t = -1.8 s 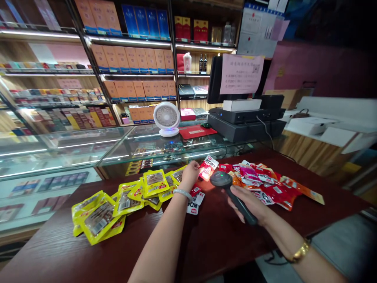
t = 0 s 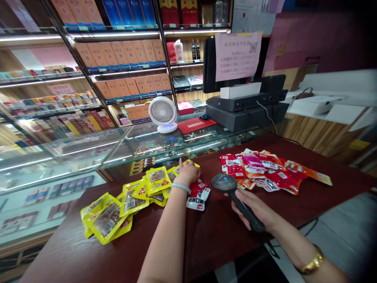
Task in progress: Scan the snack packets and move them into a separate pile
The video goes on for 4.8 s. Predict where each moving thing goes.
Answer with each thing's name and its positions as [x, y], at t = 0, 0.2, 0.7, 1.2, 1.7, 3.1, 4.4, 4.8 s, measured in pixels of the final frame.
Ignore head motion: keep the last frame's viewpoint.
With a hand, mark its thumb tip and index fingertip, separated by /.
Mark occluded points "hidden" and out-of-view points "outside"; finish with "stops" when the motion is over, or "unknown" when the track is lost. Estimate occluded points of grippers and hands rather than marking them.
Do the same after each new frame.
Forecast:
black handheld barcode scanner: [235, 198] [239, 197] [244, 194] [249, 196] [251, 199] [250, 196] [249, 196] [254, 197]
red and white snack packet: [198, 184] [210, 179] [215, 174] [224, 169] [261, 160] hidden hidden hidden
red and white snack packet: [203, 191] [203, 191] [203, 191] [203, 191] [203, 191] [212, 181] [230, 162] [236, 161]
left hand: [200, 183]/[198, 178] [209, 172]/[206, 171] [209, 169]/[209, 167] [214, 164]/[212, 162] [230, 171]/[231, 164] [215, 184]/[206, 178] [226, 162]/[222, 162] [231, 158]/[226, 156]
right hand: [234, 190]/[227, 194] [238, 190]/[230, 194] [243, 187]/[235, 189] [250, 190]/[239, 191] [254, 190]/[241, 190] [253, 189]/[238, 190] [255, 189]/[240, 191] [259, 188]/[244, 191]

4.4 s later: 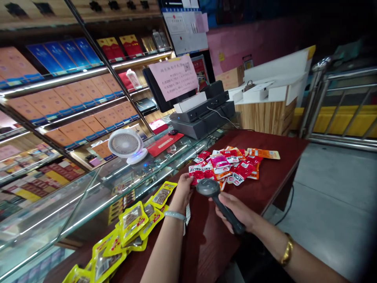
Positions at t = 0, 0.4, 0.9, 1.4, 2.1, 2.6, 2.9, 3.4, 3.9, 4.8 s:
black handheld barcode scanner: [219, 203] [222, 203] [220, 204] [221, 205] [223, 202] [220, 207] [185, 182] [187, 186] [186, 193] [187, 196]
red and white snack packet: [182, 228] [182, 228] [179, 219] [192, 201] [202, 173] hidden hidden hidden hidden hidden
yellow snack packet: [163, 194] [163, 194] [163, 194] [163, 194] [163, 194] [167, 193] [169, 195] [171, 192] [173, 194] [179, 200]
left hand: [196, 174]/[194, 175] [199, 169]/[197, 167] [179, 219]/[167, 220] [190, 201]/[183, 199] [200, 172]/[199, 171] [162, 194]/[159, 192] [166, 200]/[159, 199] [161, 193]/[164, 192] unknown
right hand: [219, 194]/[211, 200] [221, 193]/[214, 199] [221, 198]/[212, 201] [221, 197]/[212, 203] [223, 194]/[213, 198] [218, 197]/[210, 203] [183, 178]/[178, 184] [180, 182]/[182, 189] [179, 191]/[184, 195] [179, 195]/[185, 198]

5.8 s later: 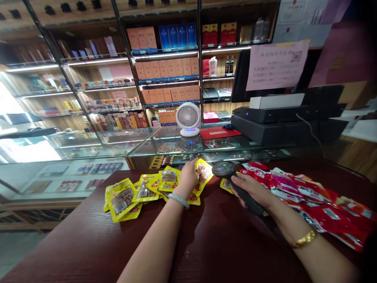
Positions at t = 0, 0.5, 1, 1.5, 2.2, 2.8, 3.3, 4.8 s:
yellow snack packet: [202, 175] [228, 200] stops
yellow snack packet: [193, 198] [192, 196] [192, 194] [197, 191] [232, 219] stops
yellow snack packet: hidden [185, 181] [185, 181] [185, 181] [185, 181] [192, 186] [202, 194] [208, 176]
yellow snack packet: hidden [166, 178] [166, 178] [166, 178] [166, 178] [166, 178] [166, 178] [178, 186]
left hand: [198, 170]/[198, 158] [212, 179]/[211, 169] [191, 173]/[187, 173] [196, 170]/[195, 170] [224, 180]/[225, 176] [194, 178]/[188, 173] [200, 175]/[200, 176] [187, 169]/[184, 168]

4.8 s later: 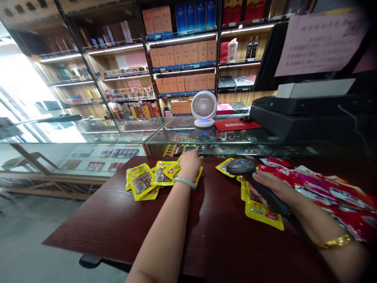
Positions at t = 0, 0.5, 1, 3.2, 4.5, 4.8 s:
black handheld barcode scanner: [254, 182] [254, 182] [256, 182] [245, 191] [249, 186] [253, 182]
yellow snack packet: [196, 173] [200, 172] [215, 174] [228, 193] stops
yellow snack packet: hidden hidden [177, 171] hidden [221, 182] [221, 182]
yellow snack packet: hidden hidden [186, 165] [186, 165] [202, 162] [214, 169]
left hand: [202, 159]/[198, 157] [199, 163]/[193, 161] [210, 162]/[208, 160] unknown
right hand: [251, 174]/[244, 180] [250, 175]/[245, 183] [251, 174]/[246, 181] [241, 185]/[241, 193] [247, 179]/[246, 187] [250, 173]/[247, 181]

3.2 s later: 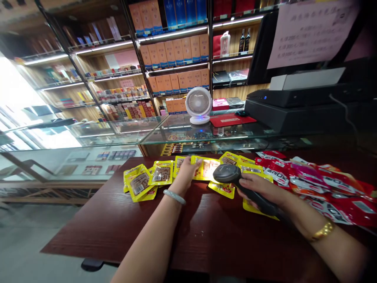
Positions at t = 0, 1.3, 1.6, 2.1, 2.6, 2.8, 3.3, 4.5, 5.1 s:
black handheld barcode scanner: [241, 186] [245, 181] [249, 176] [247, 176] [236, 183] [217, 183] [193, 183] [204, 179] [206, 180]
yellow snack packet: [180, 165] [198, 160] [210, 166] [219, 173] [212, 180] hidden hidden hidden hidden
yellow snack packet: [162, 173] [162, 173] [162, 173] [162, 173] [162, 173] [162, 173] [168, 170] [205, 164] [204, 164]
right hand: [237, 180]/[238, 187] [242, 173]/[242, 181] [245, 168]/[243, 176] [243, 170]/[243, 179] [232, 176]/[231, 185] [210, 177]/[212, 185] [186, 176]/[189, 185] [198, 174]/[202, 181] [199, 174]/[203, 181]

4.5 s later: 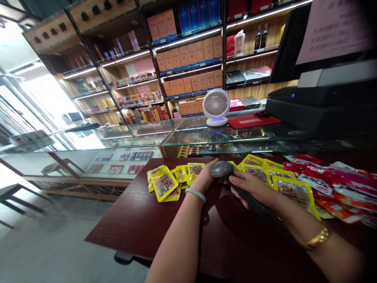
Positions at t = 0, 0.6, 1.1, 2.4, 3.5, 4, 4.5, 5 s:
black handheld barcode scanner: [233, 182] [235, 184] [241, 175] [247, 172] [245, 173] [241, 176] [242, 178] [239, 179]
yellow snack packet: [196, 172] [203, 175] [208, 169] [215, 164] [228, 171] [227, 175] stops
yellow snack packet: [180, 174] [180, 174] [180, 174] [180, 174] [180, 174] [180, 174] [196, 173] [199, 164]
left hand: [222, 166]/[220, 159] [202, 173]/[193, 158] [206, 171]/[200, 167] [216, 164]/[211, 162] [225, 170]/[222, 160] [213, 177]/[204, 163] [196, 175]/[191, 169] [200, 160]/[192, 157]
right hand: [228, 177]/[229, 184] [228, 176]/[231, 184] [235, 167]/[234, 175] [241, 162]/[246, 172] [240, 164]/[242, 175] [237, 168]/[240, 178] [236, 169]/[238, 178] [233, 171]/[234, 179]

